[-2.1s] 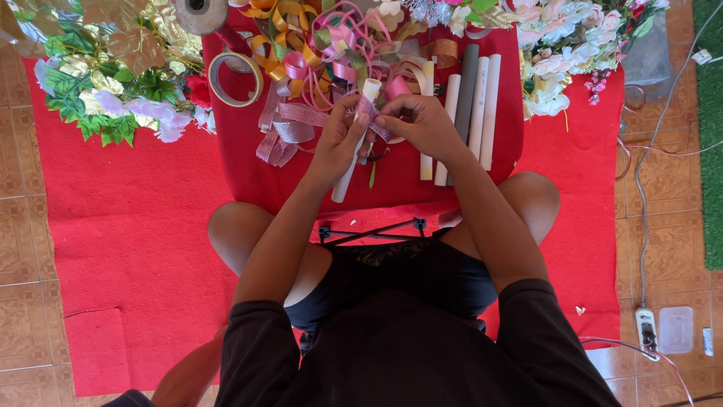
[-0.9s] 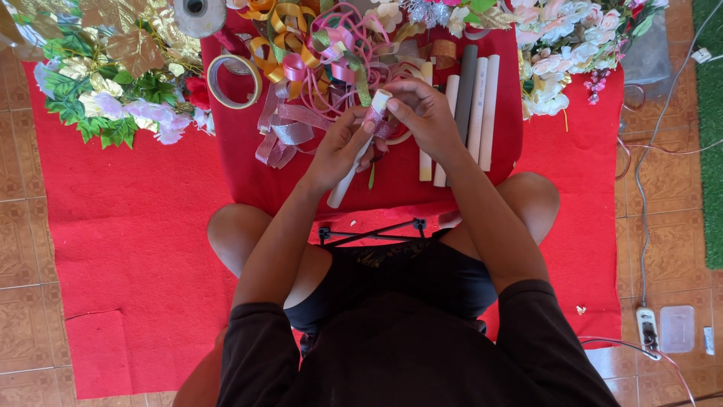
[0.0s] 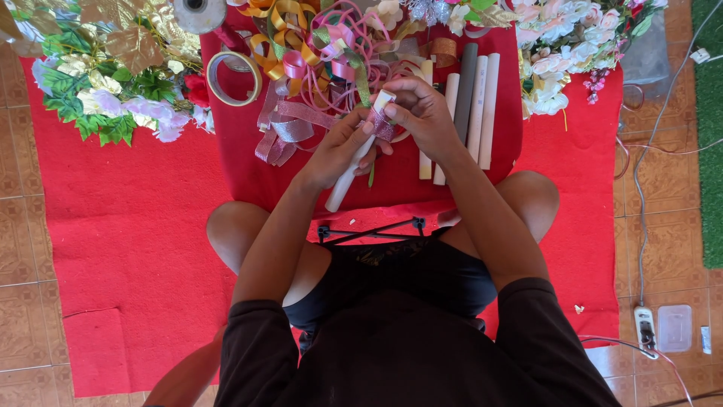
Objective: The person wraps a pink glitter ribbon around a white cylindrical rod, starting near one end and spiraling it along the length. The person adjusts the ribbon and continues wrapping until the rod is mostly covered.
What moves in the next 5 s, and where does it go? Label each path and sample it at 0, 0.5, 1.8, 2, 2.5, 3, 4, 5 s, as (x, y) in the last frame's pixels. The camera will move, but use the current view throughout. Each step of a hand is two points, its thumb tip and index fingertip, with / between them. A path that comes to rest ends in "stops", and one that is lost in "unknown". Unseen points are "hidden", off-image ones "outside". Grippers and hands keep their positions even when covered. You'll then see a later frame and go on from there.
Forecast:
white cylindrical rod: (359, 150) (357, 150) (348, 141) (346, 139) (345, 139) (345, 140) (351, 147) (352, 138)
pink glitter ribbon: (378, 122) (378, 125) (366, 117) stops
left hand: (369, 124)/(382, 123) (374, 130)/(382, 125) (363, 118)/(366, 111) (358, 115)/(363, 107) (350, 108)/(360, 101) (354, 110)/(361, 103) (373, 143)/(362, 115) (370, 135)/(356, 117)
right hand: (384, 108)/(385, 82) (384, 109)/(385, 82) (370, 123)/(374, 109) (369, 122)/(370, 122) (365, 125)/(369, 124) (367, 129)/(370, 124) (378, 121)/(376, 87) (386, 106)/(386, 101)

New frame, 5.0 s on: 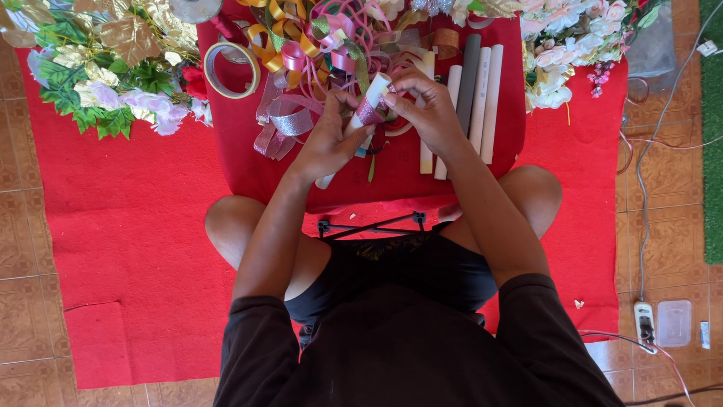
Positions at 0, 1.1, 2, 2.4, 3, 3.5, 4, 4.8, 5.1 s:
white cylindrical rod: (352, 131) (346, 131) (348, 143) (348, 141) (350, 127) (346, 125) (343, 127) (335, 128) (332, 128)
left hand: (371, 128)/(357, 110) (362, 124)/(352, 110) (368, 142)/(362, 125) (373, 142)/(367, 121) (367, 129)/(361, 113) (359, 127)/(358, 106) (377, 127)/(366, 99) (373, 117)/(359, 105) (371, 115)/(357, 106)
right hand: (387, 98)/(387, 93) (404, 102)/(387, 102) (392, 109)/(390, 104) (390, 104)/(392, 93) (391, 105)/(391, 83) (388, 109)/(389, 87) (386, 111)/(386, 91) (383, 112)/(381, 93) (380, 114)/(380, 93)

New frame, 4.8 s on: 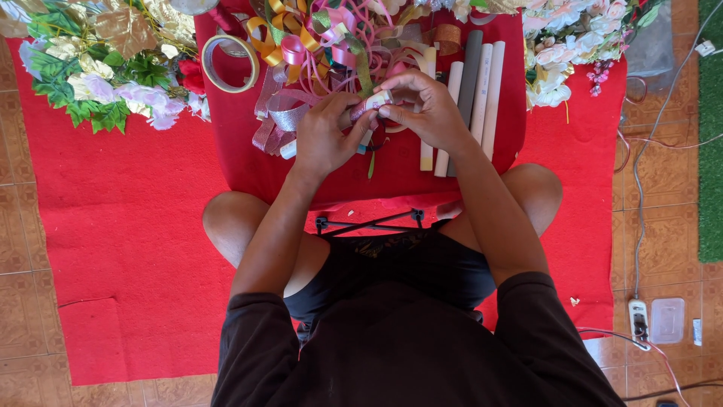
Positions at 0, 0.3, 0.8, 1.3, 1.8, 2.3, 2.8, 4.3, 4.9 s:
white cylindrical rod: (336, 124) (333, 124) (333, 124) (330, 123) (331, 124) (331, 124) (330, 125) (353, 124) (348, 123)
pink glitter ribbon: (360, 111) (359, 110) (360, 109) (358, 107) (363, 108) (358, 108) (358, 109) (380, 102) (377, 95)
left hand: (374, 113)/(360, 101) (372, 112)/(358, 102) (374, 112)/(358, 102) (373, 108)/(357, 101) (377, 110)/(358, 104) (373, 109)/(357, 99) (372, 110)/(357, 102) (366, 110)/(369, 95) (354, 104)/(360, 94)
right hand: (384, 109)/(383, 89) (382, 111)/(382, 90) (381, 106)/(381, 87) (378, 100)/(374, 83) (380, 98)/(377, 90) (379, 99)/(370, 84) (378, 99)/(372, 89) (379, 103)/(381, 78) (391, 92)/(392, 69)

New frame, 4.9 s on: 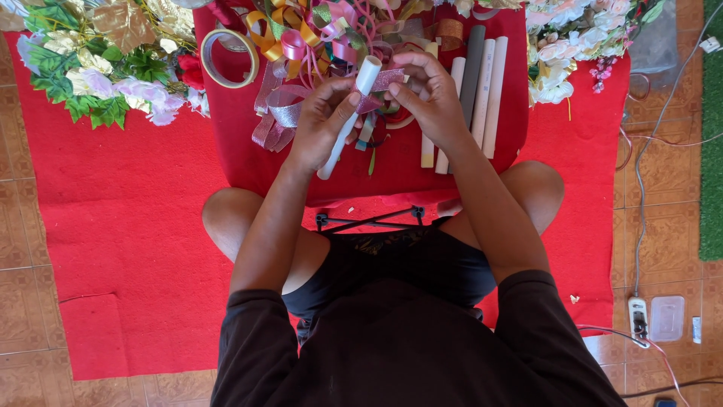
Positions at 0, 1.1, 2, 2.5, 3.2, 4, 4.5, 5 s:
white cylindrical rod: (349, 118) (323, 128) (315, 137) (297, 135) (342, 128) (336, 123) (366, 132) (357, 127)
pink glitter ribbon: (378, 89) (386, 71) (399, 89) (412, 79) (383, 124) (370, 113) (373, 112) (380, 106)
left hand: (355, 98)/(362, 88) (366, 132)/(345, 71) (353, 147)/(341, 105) (324, 136)/(330, 102) (372, 109)/(371, 93) (359, 94)/(354, 90) (375, 114)/(370, 92) (377, 111)/(367, 86)
right hand: (392, 86)/(394, 63) (428, 58)/(437, 43) (458, 55)/(469, 29) (485, 49)/(496, 22) (382, 107)/(376, 88) (365, 102)/(370, 95) (374, 95)/(378, 94) (383, 88)/(387, 90)

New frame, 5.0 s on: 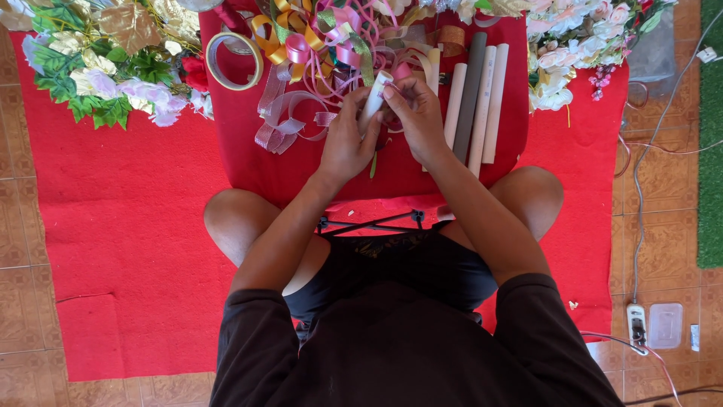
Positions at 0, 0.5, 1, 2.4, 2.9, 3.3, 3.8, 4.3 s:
pink glitter ribbon: (385, 109) (382, 114) (376, 117) (378, 119) (378, 120) (375, 117) (380, 119) (386, 126)
left hand: (382, 114)/(373, 89) (377, 116)/(376, 92) (366, 104)/(374, 95) (375, 111)/(380, 104) (374, 111)/(379, 106) (372, 108)/(378, 110) (376, 112)/(378, 105) (381, 115)/(379, 102)
right hand: (388, 91)/(392, 94) (384, 96)/(388, 99) (375, 100)/(379, 103) (382, 101)/(386, 90) (381, 104)/(382, 97) (380, 107)/(380, 100) (386, 99)/(390, 90) (380, 106)/(387, 82)

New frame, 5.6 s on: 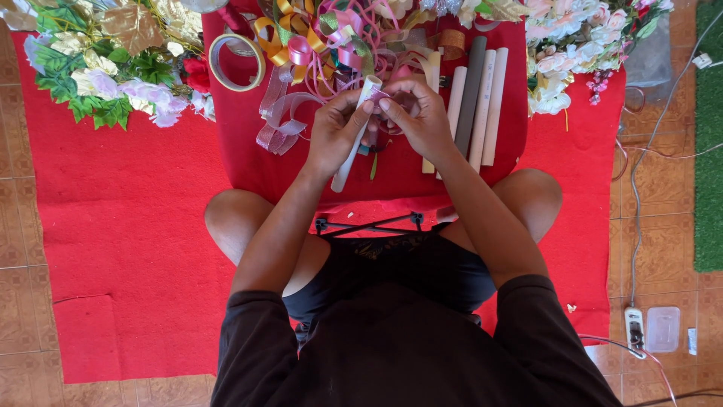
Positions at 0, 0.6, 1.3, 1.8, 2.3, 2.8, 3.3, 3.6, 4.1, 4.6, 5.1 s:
white cylindrical rod: (355, 135) (354, 136) (335, 115) (341, 128) (295, 110) (223, 102) (232, 102) (300, 115) (346, 137) stops
pink glitter ribbon: (378, 109) (376, 100) (392, 77) (373, 107) (361, 105) (310, 71) (351, 98) (393, 107) (395, 115) (377, 115) (379, 113)
left hand: (370, 104)/(374, 94) (365, 101)/(371, 94) (332, 86)/(337, 65) (363, 99)/(359, 87) (313, 76)/(299, 64) (202, 58)/(188, 60) (226, 54)/(215, 57) (334, 96)/(319, 85) (377, 123)/(376, 113) (392, 126)/(373, 107) (383, 119)/(369, 106)
right hand: (383, 102)/(386, 87) (383, 101)/(384, 96) (401, 88)/(400, 87) (376, 107)/(374, 106) (381, 115)/(377, 110) (416, 98)/(414, 78) (494, 110)/(478, 101) (457, 108)/(460, 93) (400, 106)/(414, 116) (380, 117)/(401, 130) (389, 116)/(388, 104)

